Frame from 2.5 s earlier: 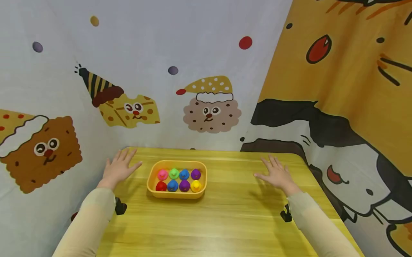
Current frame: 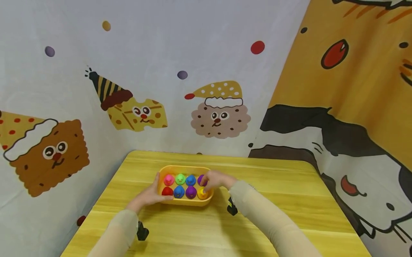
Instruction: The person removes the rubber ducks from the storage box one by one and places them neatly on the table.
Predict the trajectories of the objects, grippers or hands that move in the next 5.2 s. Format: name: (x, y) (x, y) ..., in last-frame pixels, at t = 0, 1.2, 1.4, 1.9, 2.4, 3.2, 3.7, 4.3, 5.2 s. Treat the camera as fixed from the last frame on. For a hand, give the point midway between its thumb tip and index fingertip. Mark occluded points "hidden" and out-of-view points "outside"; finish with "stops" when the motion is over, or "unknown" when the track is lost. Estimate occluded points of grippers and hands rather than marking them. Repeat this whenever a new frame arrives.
yellow rubber duck: (203, 193) (203, 193) (203, 193) (203, 190) (204, 182) (211, 176) (216, 176) (222, 176) (227, 179)
right hand: (203, 191) (204, 194) (204, 194) (204, 190) (205, 183) (212, 177) (217, 176) (224, 177) (228, 181)

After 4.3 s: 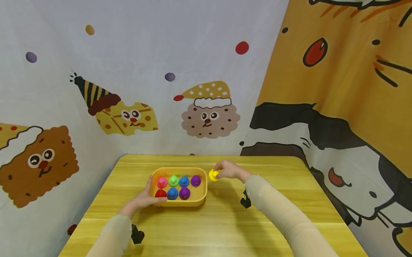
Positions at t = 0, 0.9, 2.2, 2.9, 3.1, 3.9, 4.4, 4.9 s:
right hand: (216, 176) (221, 179) (220, 180) (214, 171) (207, 169) (193, 178) (195, 181) (195, 182)

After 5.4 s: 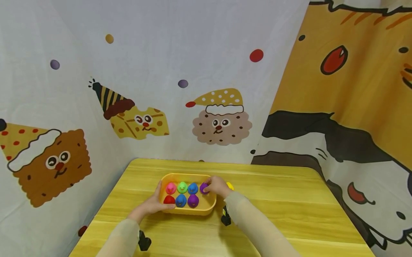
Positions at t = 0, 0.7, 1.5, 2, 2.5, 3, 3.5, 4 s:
purple rubber duck: (205, 188) (204, 185) (208, 178) (214, 177) (223, 176) (230, 177) (236, 179) (239, 182)
right hand: (205, 189) (205, 186) (209, 178) (214, 178) (223, 177) (231, 177) (236, 180) (240, 183)

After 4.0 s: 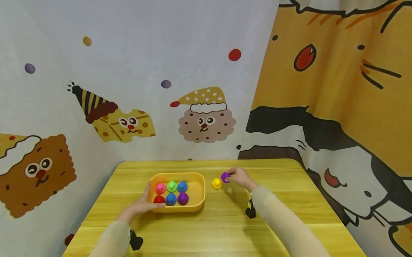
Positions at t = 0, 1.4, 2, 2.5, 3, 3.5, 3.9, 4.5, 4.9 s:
right hand: (227, 178) (232, 183) (232, 183) (231, 177) (215, 171) (192, 175) (186, 178) (182, 183) (181, 184)

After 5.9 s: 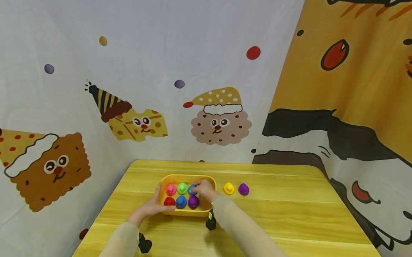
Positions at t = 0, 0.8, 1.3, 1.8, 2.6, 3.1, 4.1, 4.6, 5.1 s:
blue rubber duck: (192, 190) (192, 189) (191, 186) (194, 185) (202, 184) (209, 182) (226, 180) (236, 180) (245, 181)
right hand: (192, 190) (192, 187) (191, 186) (194, 185) (202, 183) (210, 182) (227, 179) (238, 180) (247, 181)

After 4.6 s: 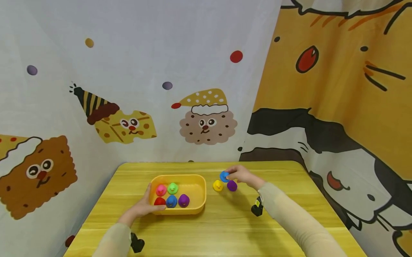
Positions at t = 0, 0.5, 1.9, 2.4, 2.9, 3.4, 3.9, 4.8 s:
blue rubber duck: (225, 176) (233, 177) (245, 183) (246, 185) stops
right hand: (226, 176) (234, 177) (247, 182) (247, 184) (248, 184) (248, 184) (245, 178) (201, 181)

